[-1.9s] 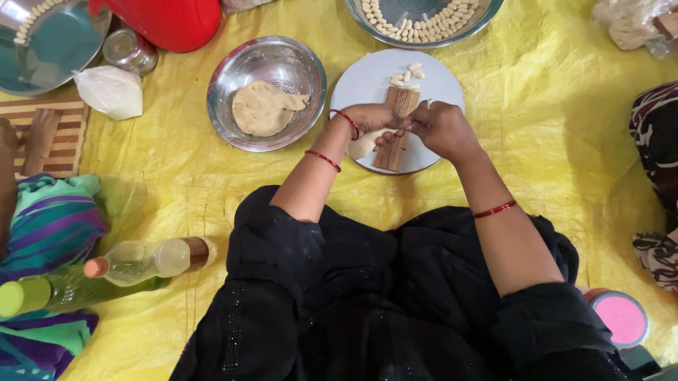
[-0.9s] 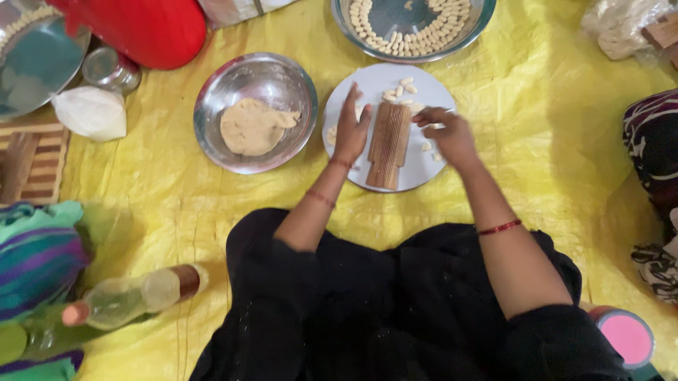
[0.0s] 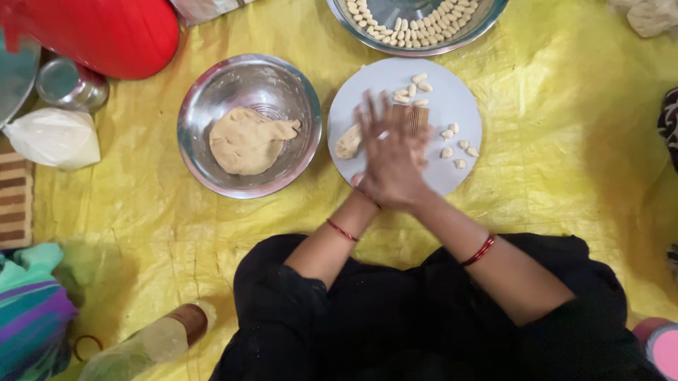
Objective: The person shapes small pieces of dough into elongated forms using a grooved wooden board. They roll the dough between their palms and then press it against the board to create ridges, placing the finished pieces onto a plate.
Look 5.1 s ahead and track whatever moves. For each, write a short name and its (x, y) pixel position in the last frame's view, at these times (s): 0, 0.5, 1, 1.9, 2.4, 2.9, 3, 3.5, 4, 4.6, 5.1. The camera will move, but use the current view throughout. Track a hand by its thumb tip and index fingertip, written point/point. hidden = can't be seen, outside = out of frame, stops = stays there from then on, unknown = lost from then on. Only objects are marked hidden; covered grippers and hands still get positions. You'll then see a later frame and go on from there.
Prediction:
grooved wooden board: (406, 138) (406, 138) (406, 138) (406, 138) (406, 138) (406, 138) (406, 138) (406, 138) (406, 138) (407, 156) (406, 158)
small dough piece: hidden hidden hidden hidden hidden hidden hidden (374, 161) (364, 158) (423, 131) (408, 144)
left hand: (364, 118)/(393, 101) (353, 132)/(383, 101) (363, 125)/(401, 108) (378, 130)/(417, 110) (384, 124)/(414, 97) (357, 125)/(413, 108) (349, 123)/(415, 112) (354, 109)/(408, 108) (329, 104)/(374, 89) (405, 165)/(388, 122) (399, 174)/(388, 134)
right hand: (356, 173)/(368, 102) (340, 176)/(355, 106) (341, 181)/(347, 117) (355, 203)/(342, 133) (364, 172)/(367, 103) (353, 185)/(358, 119) (352, 186)/(354, 126) (386, 147)/(377, 124) (364, 165)/(367, 146) (419, 136)/(431, 126) (406, 148)/(413, 138)

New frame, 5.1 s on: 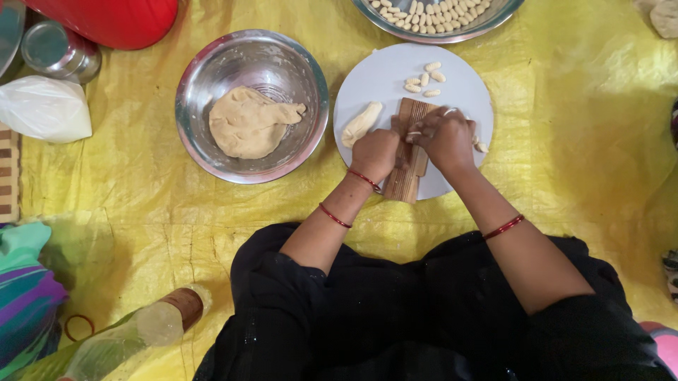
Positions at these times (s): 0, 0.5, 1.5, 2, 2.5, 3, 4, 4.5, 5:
grooved wooden board: (410, 149) (405, 153) (398, 156) (402, 157) (405, 156) (404, 154) (416, 143) stops
small dough piece: (413, 134) (419, 119) (451, 79) (450, 80) (422, 65) hidden hidden hidden hidden
small dough piece: (463, 124) (463, 124) (463, 124) (463, 124) hidden hidden (444, 117) hidden hidden
bunch of ridged dough pieces: (426, 79) (426, 79) (426, 79) (426, 79) (412, 71) (413, 63) (421, 63) stops
left hand: (403, 165)/(394, 123) (396, 159)/(390, 139) (395, 158)/(385, 124) (400, 163)/(386, 122) (402, 169)/(391, 123) (400, 160)/(390, 124) (387, 101)/(411, 98) (375, 89)/(413, 76) (405, 100)/(456, 99)
right hand: (412, 139)/(420, 129) (419, 116)/(432, 95) (493, 91)/(492, 83) (434, 108)/(442, 65) (411, 84)/(412, 54) (402, 92)/(402, 85) (444, 130)/(445, 115) (369, 150)/(377, 95) (379, 150)/(384, 95)

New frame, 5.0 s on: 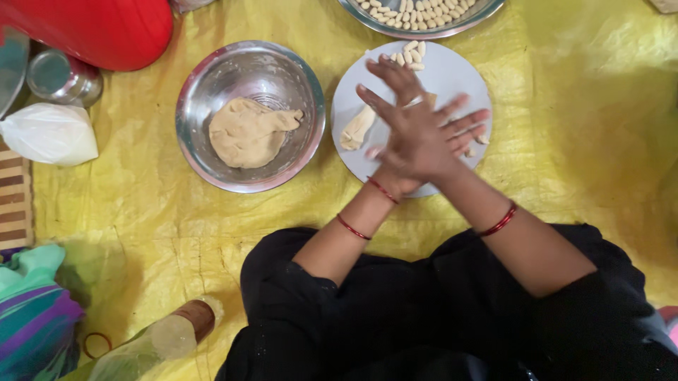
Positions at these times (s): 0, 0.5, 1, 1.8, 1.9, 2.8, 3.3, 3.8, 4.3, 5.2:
small dough piece: hidden hidden hidden (392, 150) (385, 148) (425, 117) (415, 117) (424, 106) (428, 94) (432, 78)
small dough piece: (460, 120) (460, 120) hidden hidden hidden hidden hidden hidden hidden (404, 129)
left hand: (395, 96)/(448, 88) (374, 104)/(405, 76) (398, 101)/(441, 85) (357, 93)/(417, 87) (346, 94)/(407, 79) (409, 149)/(406, 98) (406, 146)/(402, 97) (407, 148)/(409, 102) (405, 146)/(408, 106) (372, 96)/(405, 80)
right hand: (374, 148)/(371, 95) (363, 143)/(376, 67) (356, 153)/(355, 77) (393, 122)/(391, 90) (393, 134)/(393, 109) (422, 120)/(432, 111) (413, 124)/(424, 102) (426, 98)/(435, 79) (431, 99)/(443, 66) (415, 125)/(415, 105)

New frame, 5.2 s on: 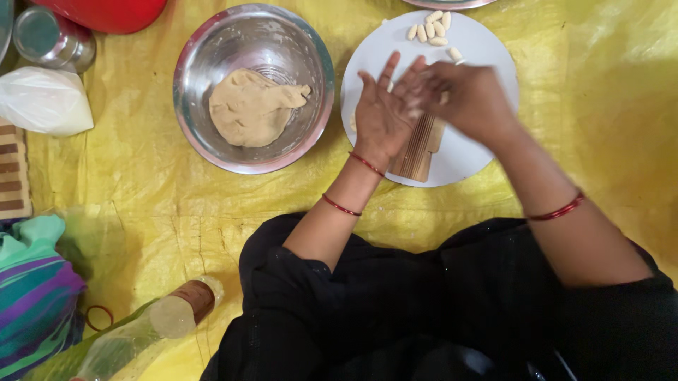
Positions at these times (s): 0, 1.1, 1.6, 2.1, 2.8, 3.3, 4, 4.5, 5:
small dough piece: (414, 110) hidden hidden hidden (404, 110) (425, 108) (430, 87) (430, 78) (451, 59)
left hand: (383, 73)/(420, 56) (397, 92)/(421, 61) (357, 83)/(438, 71) (373, 83)/(423, 84) (375, 69)/(406, 60) (421, 146)/(401, 91) (417, 141)/(400, 96) (420, 150)/(402, 98) (416, 144)/(399, 96)
right hand: (427, 108)/(429, 85) (354, 137)/(366, 47) (422, 140)/(400, 109) (391, 133)/(377, 125) (410, 121)/(407, 100) (424, 117)/(436, 104) (433, 85)/(447, 58) (438, 83)/(457, 67) (466, 131)/(470, 112)

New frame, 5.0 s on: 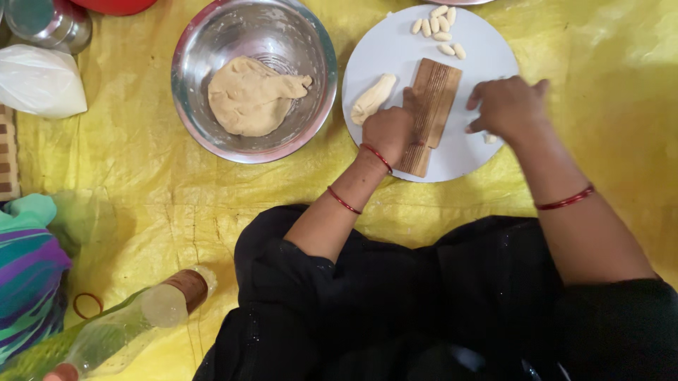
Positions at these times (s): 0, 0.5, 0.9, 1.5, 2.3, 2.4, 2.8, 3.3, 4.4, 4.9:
small dough piece: (471, 124) (462, 122) hidden hidden hidden hidden (407, 136) (393, 123) (442, 90) (462, 43)
left hand: (420, 141)/(405, 91) (423, 90)/(423, 82) (405, 93)/(445, 70) (403, 89)/(450, 77) (401, 98)/(445, 82) (403, 95)/(446, 99) (373, 75)/(430, 82) (347, 64)/(392, 52) (416, 135)/(408, 88) (415, 131)/(410, 86)
right hand: (470, 130)/(475, 111) (457, 132)/(461, 120) (383, 147)/(372, 76) (372, 124)/(390, 50) (369, 151)/(375, 68) (371, 164)/(366, 81) (423, 79)/(391, 48) (393, 122)/(395, 110) (441, 77)/(463, 45) (460, 56)/(470, 50)

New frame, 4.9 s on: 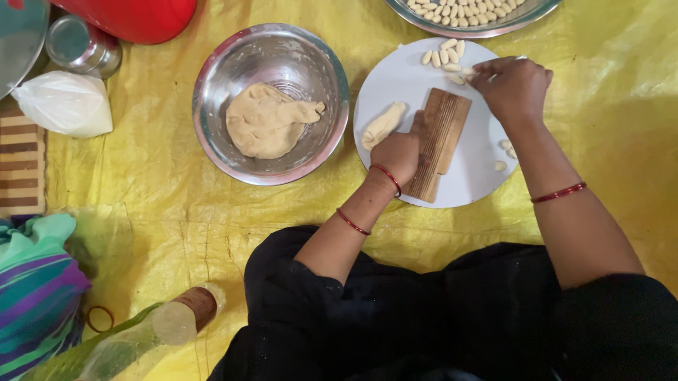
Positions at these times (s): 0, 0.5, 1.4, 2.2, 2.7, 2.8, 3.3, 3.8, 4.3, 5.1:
small dough piece: (467, 72) (476, 58) stops
small dough piece: (513, 153) (512, 151) hidden hidden hidden (411, 156) (406, 142) (439, 130) (446, 112) (464, 89)
left hand: (422, 153)/(417, 110) (428, 139)/(425, 120) (411, 109)/(444, 88) (398, 106)/(440, 83) (395, 101)/(426, 127) (384, 99)/(436, 108) (371, 87)/(412, 74) (433, 155)/(419, 109) (431, 155)/(419, 111) (429, 152)/(418, 112)
right hand: (467, 83)/(476, 78) (503, 146)/(522, 137) (393, 145)/(395, 79) (367, 161)/(377, 86) (376, 142)/(365, 89) (412, 117)/(389, 70) (407, 145)/(412, 128) (436, 136)/(452, 121) (447, 108)/(464, 85) (485, 149)/(497, 130)

